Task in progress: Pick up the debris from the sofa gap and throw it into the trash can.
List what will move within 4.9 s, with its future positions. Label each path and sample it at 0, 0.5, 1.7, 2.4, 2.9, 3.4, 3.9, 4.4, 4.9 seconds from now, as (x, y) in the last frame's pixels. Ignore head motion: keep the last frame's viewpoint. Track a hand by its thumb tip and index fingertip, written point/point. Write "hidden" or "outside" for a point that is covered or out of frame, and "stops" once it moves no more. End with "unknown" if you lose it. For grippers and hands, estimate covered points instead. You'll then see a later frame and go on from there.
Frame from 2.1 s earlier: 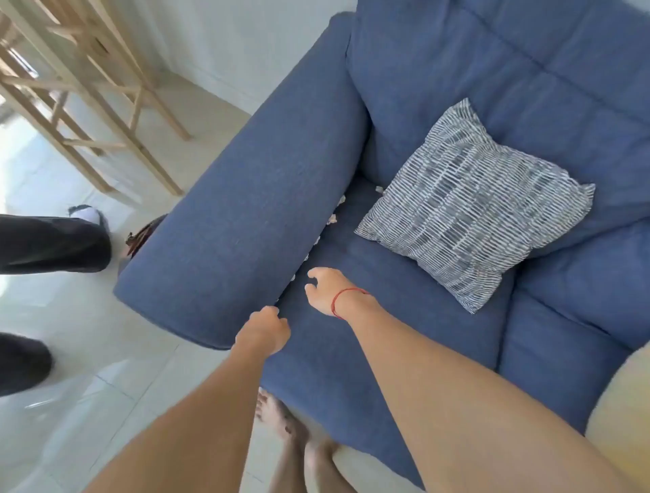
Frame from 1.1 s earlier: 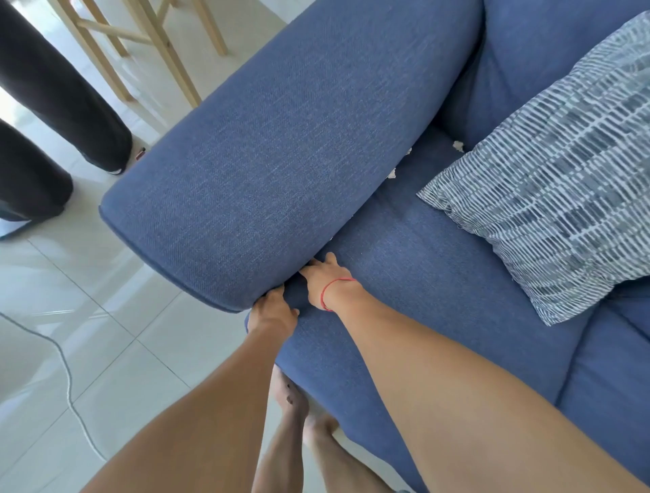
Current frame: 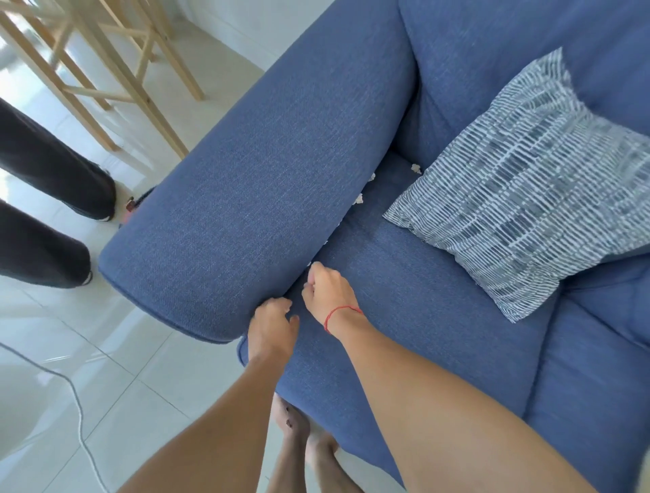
white paper scrap: (310, 264) (310, 264) (310, 264) (310, 264) (310, 264) (318, 236) (330, 197) (167, 159) (133, 185)
white paper scrap: (325, 243) (325, 243) (325, 243) (325, 243) (325, 243) (325, 243) (363, 198) (226, 151) (166, 198)
left hand: (291, 314)/(285, 310) (216, 137)/(218, 138) (197, 114)/(191, 126) (332, 278)/(323, 266) (327, 283)/(309, 251) (328, 285)/(306, 253) (339, 194)/(338, 190) (150, 135)/(154, 141) (102, 164)/(112, 170)
right hand: (311, 282)/(311, 283) (265, 102)/(271, 119) (244, 97)/(249, 80) (364, 246)/(355, 230) (337, 262)/(320, 246) (331, 261)/(318, 241) (376, 180)/(377, 191) (205, 116)/(205, 114) (143, 159)/(142, 145)

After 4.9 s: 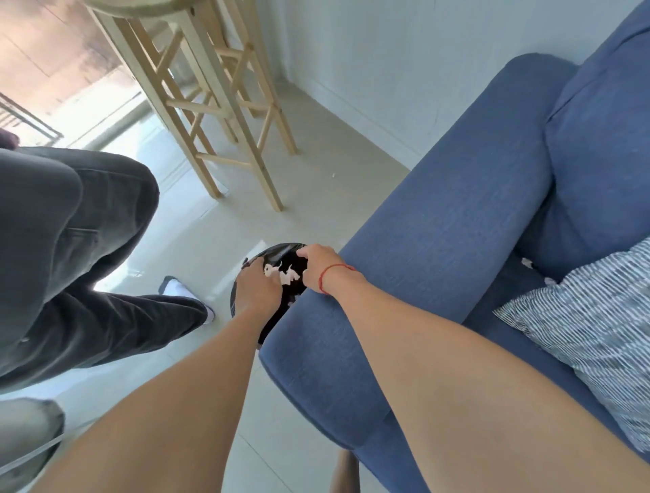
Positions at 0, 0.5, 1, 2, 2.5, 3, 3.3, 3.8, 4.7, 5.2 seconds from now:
white paper scrap: hidden hidden hidden hidden hidden (502, 243) (425, 231) (285, 248) hidden hidden
white paper scrap: hidden hidden hidden (464, 288) (513, 297) (535, 251) (455, 229) (316, 245) hidden hidden
left hand: (271, 272)/(273, 273) (376, 243)/(357, 232) (564, 316)/(538, 295) (460, 338)/(443, 301) (492, 319)/(487, 318) (493, 239)/(489, 240) (416, 228)/(416, 232) (280, 250)/(281, 247) (463, 231)/(442, 212) (512, 187)/(487, 162)
right hand: (306, 272)/(299, 253) (422, 241)/(419, 223) (598, 338)/(583, 309) (474, 313)/(453, 289) (522, 298)/(509, 291) (536, 249)/(532, 263) (458, 229)/(452, 231) (319, 244)/(318, 243) (501, 255)/(491, 236) (518, 290)/(510, 277)

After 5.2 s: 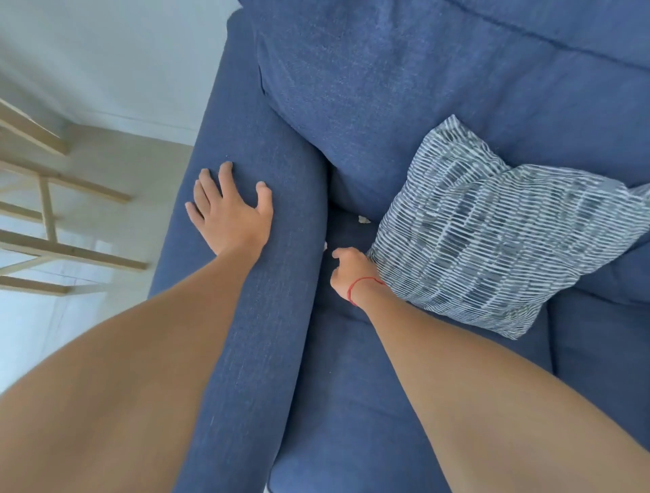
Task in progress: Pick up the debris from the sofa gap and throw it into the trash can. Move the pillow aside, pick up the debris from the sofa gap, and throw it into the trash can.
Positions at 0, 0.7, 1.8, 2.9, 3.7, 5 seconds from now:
white paper scrap: (325, 246) hidden (312, 261) (207, 307) (91, 387) hidden
left hand: (260, 185)/(228, 167) (261, 190)/(226, 172) (232, 250)/(200, 222) (201, 309)/(210, 302) (95, 387)/(103, 399) (459, 218)/(433, 164)
right hand: (340, 271)/(335, 256) (313, 262)/(315, 244) (314, 264)/(306, 269) (221, 274)/(219, 268) (124, 323)/(146, 293) (514, 213)/(537, 165)

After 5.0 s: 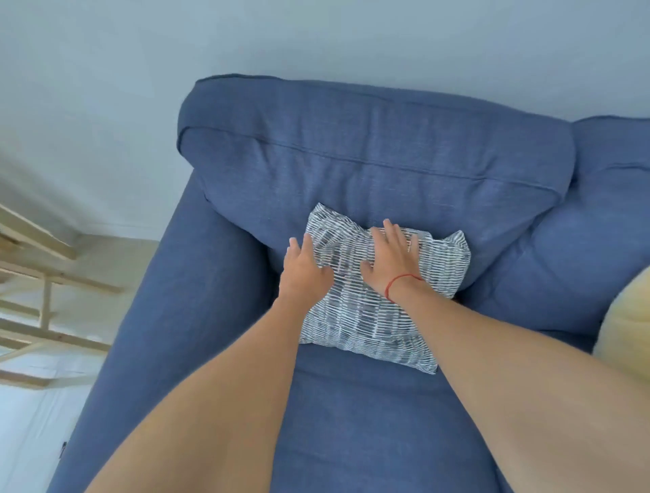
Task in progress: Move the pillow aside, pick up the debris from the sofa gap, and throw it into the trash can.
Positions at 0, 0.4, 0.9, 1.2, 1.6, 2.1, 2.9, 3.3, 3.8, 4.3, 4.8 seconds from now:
blue and white patterned pillow: (376, 290) (368, 295) (348, 329) (353, 416) (352, 456) stops
white paper scrap: (303, 285) (303, 285) (303, 285) (303, 285) (303, 285) (303, 285) (303, 285) (292, 289) (273, 297) (79, 351) (4, 444)
white paper scrap: (324, 290) (324, 290) (324, 290) (324, 290) (324, 290) (324, 290) (324, 290) (324, 297) (306, 281) (118, 326) (25, 425)
left hand: (326, 266)/(308, 234) (352, 297)/(353, 240) (340, 384)/(314, 340) (341, 485)/(306, 438) (313, 406)/(292, 360) (297, 344)/(282, 322) (307, 308)/(311, 285) (308, 306)/(303, 286) (270, 294)/(270, 293) (70, 357)/(78, 351) outside/(6, 456)
right hand: (363, 260)/(375, 228) (372, 304)/(384, 283) (359, 388)/(370, 340) (350, 462)/(365, 420) (336, 391)/(345, 357) (312, 336)/(325, 313) (325, 316)/(316, 284) (327, 313)/(322, 293) (309, 279)/(308, 284) (111, 323)/(124, 337) (31, 423)/(35, 425)

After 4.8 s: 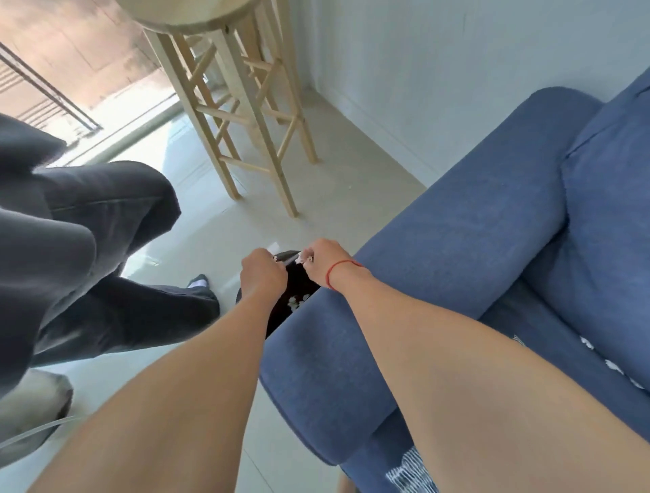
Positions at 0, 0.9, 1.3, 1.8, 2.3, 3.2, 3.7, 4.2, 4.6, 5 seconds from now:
white paper scrap: (587, 343) (587, 343) (587, 343) (587, 343) hidden hidden (537, 291) (380, 280) (277, 273) hidden
white paper scrap: (613, 366) (613, 366) (613, 366) (613, 366) (630, 362) outside (583, 282) (381, 230) (300, 265) hidden
left hand: (275, 262)/(274, 269) (535, 262)/(504, 253) (634, 348)/(603, 323) (582, 366)/(599, 346) (557, 363)/(585, 346) outside (544, 292)/(540, 299) (333, 240)/(334, 235) (261, 268)/(268, 274) (301, 256)/(305, 267)
right hand: (310, 262)/(303, 262) (580, 272)/(571, 255) outside (609, 406)/(618, 362) (594, 395)/(602, 356) outside (621, 293)/(606, 293) (383, 228)/(382, 239) (311, 267)/(300, 261) (360, 256)/(344, 230)

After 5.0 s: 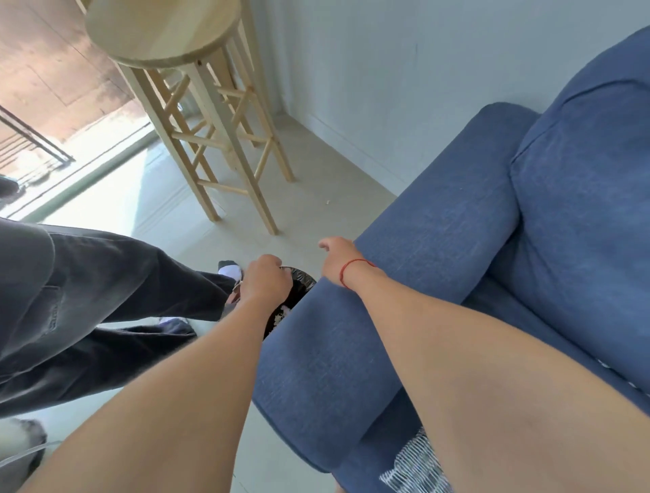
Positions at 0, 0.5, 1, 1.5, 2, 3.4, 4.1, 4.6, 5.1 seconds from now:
twisted white paper strip: outside outside outside hidden hidden (585, 354) (319, 261) (262, 301) hidden
left hand: (281, 269)/(286, 279) (461, 269)/(465, 280) (629, 366)/(602, 338) (614, 390)/(609, 371) (580, 383)/(607, 368) (578, 339)/(570, 331) (301, 259)/(299, 255) (235, 287)/(235, 284) (350, 254)/(335, 244)
right hand: (337, 264)/(321, 242) (505, 273)/(495, 264) outside (635, 426)/(638, 401) (621, 423)/(620, 377) (622, 368)/(610, 365) (356, 260)/(351, 261) (294, 280)/(281, 269) (389, 262)/(388, 247)

